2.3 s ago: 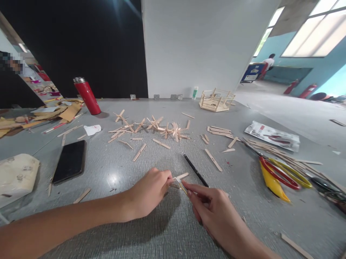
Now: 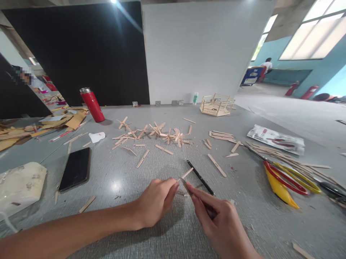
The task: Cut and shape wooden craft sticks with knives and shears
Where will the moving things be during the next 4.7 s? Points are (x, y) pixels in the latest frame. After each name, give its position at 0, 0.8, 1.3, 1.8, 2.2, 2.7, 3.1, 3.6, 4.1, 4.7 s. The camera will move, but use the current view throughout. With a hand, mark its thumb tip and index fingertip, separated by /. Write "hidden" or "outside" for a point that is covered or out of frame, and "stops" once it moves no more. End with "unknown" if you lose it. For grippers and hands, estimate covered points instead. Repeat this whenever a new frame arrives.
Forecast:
notched wooden craft stick: (183, 177) (180, 173) (184, 183) (184, 184) (184, 187) (187, 193) (190, 190) (188, 190) (187, 185) (184, 183)
slim yellow utility knife: (199, 201) (199, 202) (203, 197) (210, 208) (192, 200) stops
left hand: (177, 186)/(171, 198) (178, 178)/(176, 191) (181, 190)/(182, 205) (182, 192)/(182, 208) (182, 198)/(173, 211) (184, 211)/(178, 220) (186, 208)/(182, 222) (187, 202)/(179, 218) (185, 193)/(182, 212) (185, 189)/(184, 204)
right hand: (193, 198)/(184, 186) (196, 198)/(186, 184) (207, 208)/(199, 188) (205, 199)/(207, 197) (204, 202)/(190, 185) (201, 205)/(194, 186) (201, 208)/(188, 190) (202, 199)/(193, 192) (202, 201)/(191, 184) (218, 171)/(211, 168)

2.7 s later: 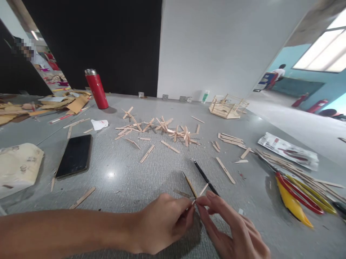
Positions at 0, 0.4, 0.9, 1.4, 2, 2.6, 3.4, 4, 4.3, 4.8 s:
notched wooden craft stick: (197, 198) (200, 195) (199, 195) (198, 190) (193, 187) (182, 213) (193, 220) (201, 225) (197, 227) (194, 225)
slim yellow utility knife: (191, 189) (191, 189) (191, 189) (191, 189) (191, 189) (234, 207) (263, 211) (259, 220) (261, 220) (275, 227)
left hand: (191, 216)/(184, 225) (194, 214)/(188, 227) (197, 209)/(187, 225) (196, 199)/(190, 218) (195, 194)/(192, 209) (173, 212)/(164, 216) (205, 244)/(216, 224) (189, 217)/(208, 212) (186, 212)/(200, 216) outside/(201, 232)
right hand: (211, 213)/(211, 194) (210, 216)/(201, 196) (213, 207)/(205, 199) (212, 208)/(203, 190) (230, 177)/(221, 173) (233, 199)/(221, 197) (221, 178)/(221, 183) (214, 187)/(211, 192) (215, 185)/(213, 192) (216, 190)/(222, 210)

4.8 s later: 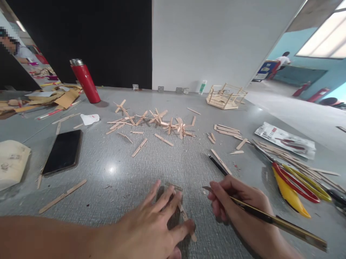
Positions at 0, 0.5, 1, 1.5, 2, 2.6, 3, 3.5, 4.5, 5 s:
notched wooden craft stick: (185, 217) (192, 210) (193, 211) (192, 211) (194, 212) (194, 212) (193, 211) (194, 213) (194, 213) (185, 217)
slim yellow utility knife: (265, 218) (242, 230) (238, 229) (230, 236) (235, 211) (230, 210) (237, 225) (231, 240) (222, 239) (232, 222)
left hand: (182, 253)/(192, 223) (190, 257)/(206, 218) (188, 246)/(204, 216) (184, 243)/(201, 211) (184, 247)/(202, 212) (183, 243)/(202, 212) (184, 246)/(201, 214) (182, 250)/(203, 220) (185, 251)/(201, 220) (168, 215)/(174, 212)
right hand: (208, 181)/(214, 201) (195, 196)/(210, 224) (196, 197)/(211, 224) (197, 205)/(214, 229) (193, 190)/(207, 217) (191, 189)/(207, 218) (194, 195)/(210, 223) (196, 206)/(213, 226) (195, 202)/(213, 224) (217, 188)/(211, 186)

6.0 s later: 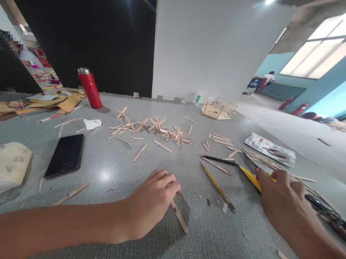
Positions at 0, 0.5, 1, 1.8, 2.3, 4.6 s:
notched wooden craft stick: (177, 212) (185, 214) (190, 217) (190, 207) stops
large yellow and black utility knife: (252, 178) (251, 176) (247, 188) (251, 215) (233, 216) (237, 216)
left hand: (173, 198)/(179, 204) (183, 247)/(192, 224) (184, 253)/(202, 234) (184, 237)/(201, 218) (184, 236)/(203, 212) (184, 246)/(194, 212)
right hand: (272, 190)/(257, 179) (267, 190)/(258, 186) (257, 175)/(253, 169) (203, 204)/(204, 208) (198, 197)/(194, 204) (193, 197)/(202, 215)

